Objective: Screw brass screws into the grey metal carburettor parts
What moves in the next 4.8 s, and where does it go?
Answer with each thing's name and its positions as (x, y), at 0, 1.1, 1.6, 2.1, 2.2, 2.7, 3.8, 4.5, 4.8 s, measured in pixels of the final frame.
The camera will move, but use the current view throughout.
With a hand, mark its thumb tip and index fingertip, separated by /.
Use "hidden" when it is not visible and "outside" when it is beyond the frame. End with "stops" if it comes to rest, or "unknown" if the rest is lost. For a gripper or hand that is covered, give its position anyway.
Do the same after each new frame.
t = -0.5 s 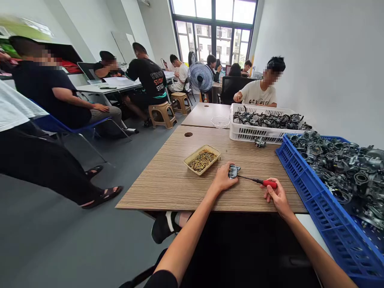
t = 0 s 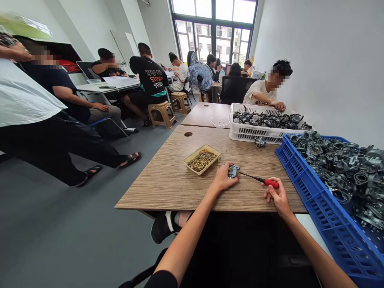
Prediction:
right hand: (268, 184)/(269, 181) (267, 185)/(268, 181) (267, 185)/(268, 181) (267, 185)/(267, 182) (268, 185)/(267, 183) (268, 185)/(268, 183) (265, 185)/(268, 189) stops

